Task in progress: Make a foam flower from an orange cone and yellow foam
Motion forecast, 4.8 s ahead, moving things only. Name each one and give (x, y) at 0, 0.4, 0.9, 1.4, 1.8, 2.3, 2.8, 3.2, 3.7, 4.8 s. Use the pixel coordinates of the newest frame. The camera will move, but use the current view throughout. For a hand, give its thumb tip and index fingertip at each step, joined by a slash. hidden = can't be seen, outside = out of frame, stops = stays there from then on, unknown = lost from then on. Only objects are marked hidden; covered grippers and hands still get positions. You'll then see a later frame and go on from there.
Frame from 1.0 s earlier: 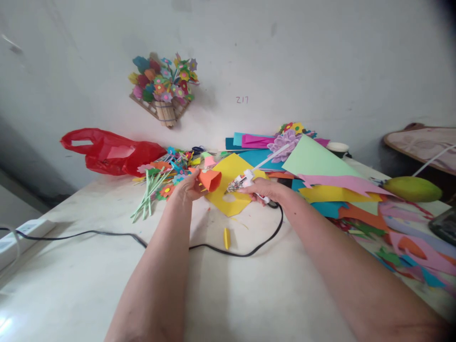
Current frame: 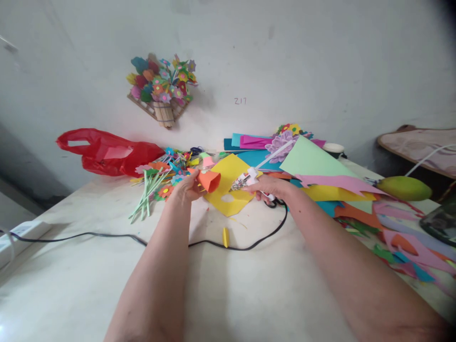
white hot glue gun: (247, 180) (241, 180) (248, 179) (250, 179) (252, 180) (253, 180) (253, 182) (248, 185) (239, 186) (262, 166)
left hand: (200, 170)/(202, 173) (200, 170)/(202, 173) (201, 170)/(203, 173) (202, 170)/(203, 173) (202, 170)/(203, 172) (201, 171)/(203, 173) (200, 171)/(203, 173) (201, 170)/(202, 174) (202, 170)/(202, 174) (209, 159)/(206, 161)
right hand: (242, 190)/(254, 194) (235, 190)/(247, 196) (242, 190)/(250, 192) (243, 188)/(252, 192) (244, 189)/(259, 194) (246, 192)/(264, 195) (247, 195)/(264, 197) (243, 198)/(261, 198) (233, 198)/(250, 199) (253, 162)/(257, 173)

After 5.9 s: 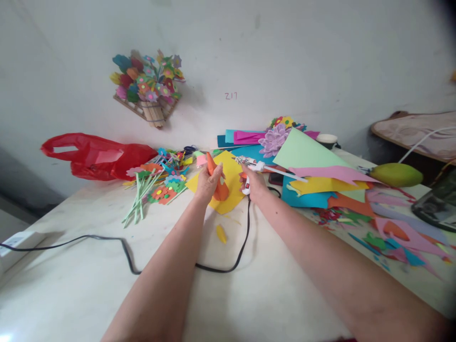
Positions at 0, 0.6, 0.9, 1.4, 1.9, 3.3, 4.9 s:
white hot glue gun: (251, 166) (251, 166) (251, 167) (250, 167) (249, 167) (245, 147) (184, 147)
left hand: (222, 164)/(221, 171) (223, 165)/(223, 173) (223, 165)/(224, 174) (224, 167)/(224, 175) (199, 164)/(217, 166) (183, 149)/(200, 150) (205, 162)/(201, 169)
right hand: (242, 164)/(242, 172) (242, 165)/(242, 172) (241, 165)/(242, 173) (241, 164)/(242, 172) (240, 165)/(241, 171) (238, 149)/(235, 157) unknown

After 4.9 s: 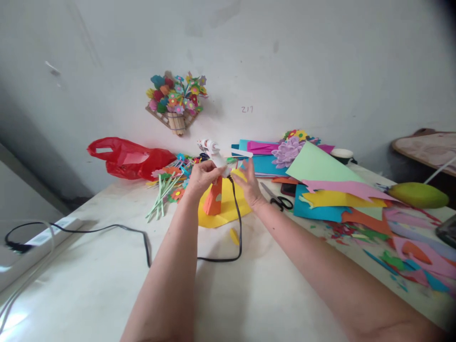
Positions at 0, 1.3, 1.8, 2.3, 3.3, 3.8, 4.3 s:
white hot glue gun: (214, 155) (117, 160) (114, 196) (123, 206) (130, 205) stops
left hand: (225, 168)/(221, 174) (145, 169)/(143, 172) (129, 206)/(125, 210) (141, 198)/(127, 201) (206, 199)/(211, 189) (220, 191)/(223, 196) (215, 188)/(221, 198)

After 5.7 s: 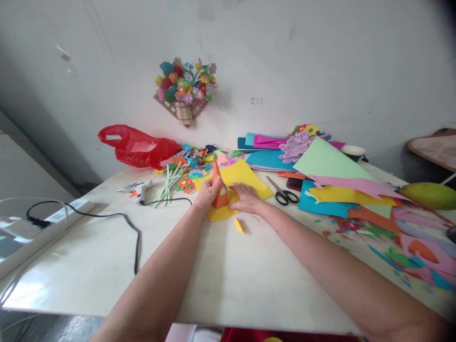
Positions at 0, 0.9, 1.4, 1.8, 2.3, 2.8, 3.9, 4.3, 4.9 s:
orange foam cone: (220, 189) (221, 189) (222, 189) (221, 188) (219, 188) (218, 187) (218, 185) (210, 174) (226, 187)
left hand: (219, 177)/(226, 187) (222, 178)/(226, 189) (219, 174)/(229, 182) (192, 161)/(206, 159) (227, 185)/(226, 182) (203, 169)/(208, 175) (209, 173)/(206, 175) (205, 164)/(205, 169) (219, 178)/(213, 183)
right hand: (230, 207)/(229, 188) (233, 205)/(229, 188) (232, 206)/(229, 188) (232, 206)/(229, 188) (253, 191)/(247, 185) (260, 201)/(255, 205) (242, 198)/(243, 201) (243, 178)/(240, 181) (242, 167)/(236, 160)

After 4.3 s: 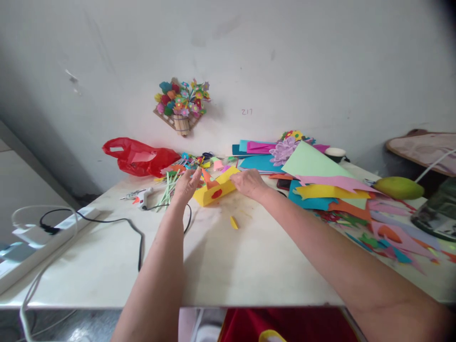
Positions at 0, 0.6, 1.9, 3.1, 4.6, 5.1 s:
orange foam cone: (207, 179) (222, 189) (219, 178) (227, 179) stops
yellow foam sheet with a hole: (222, 187) (225, 186) (229, 171) (233, 171) (223, 169) (224, 171)
left hand: (202, 169)/(202, 174) (214, 181)/(209, 185) (208, 171)/(205, 176) (230, 183)/(221, 174) (229, 179)/(224, 171) (233, 183)/(229, 175)
right hand: (235, 180)/(234, 183) (234, 170)/(229, 165) (226, 188)/(225, 172) (247, 181)/(237, 163) (221, 194)/(218, 175) (222, 190)/(220, 175)

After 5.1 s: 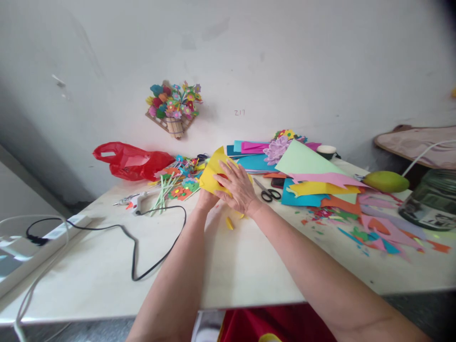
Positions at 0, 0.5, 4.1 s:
orange foam cone: (220, 179) (221, 181) (206, 177)
yellow foam sheet with a hole: (217, 172) (217, 176) (213, 181)
left hand: (227, 184)/(223, 176) (226, 185)/(224, 182) (211, 179)/(211, 174)

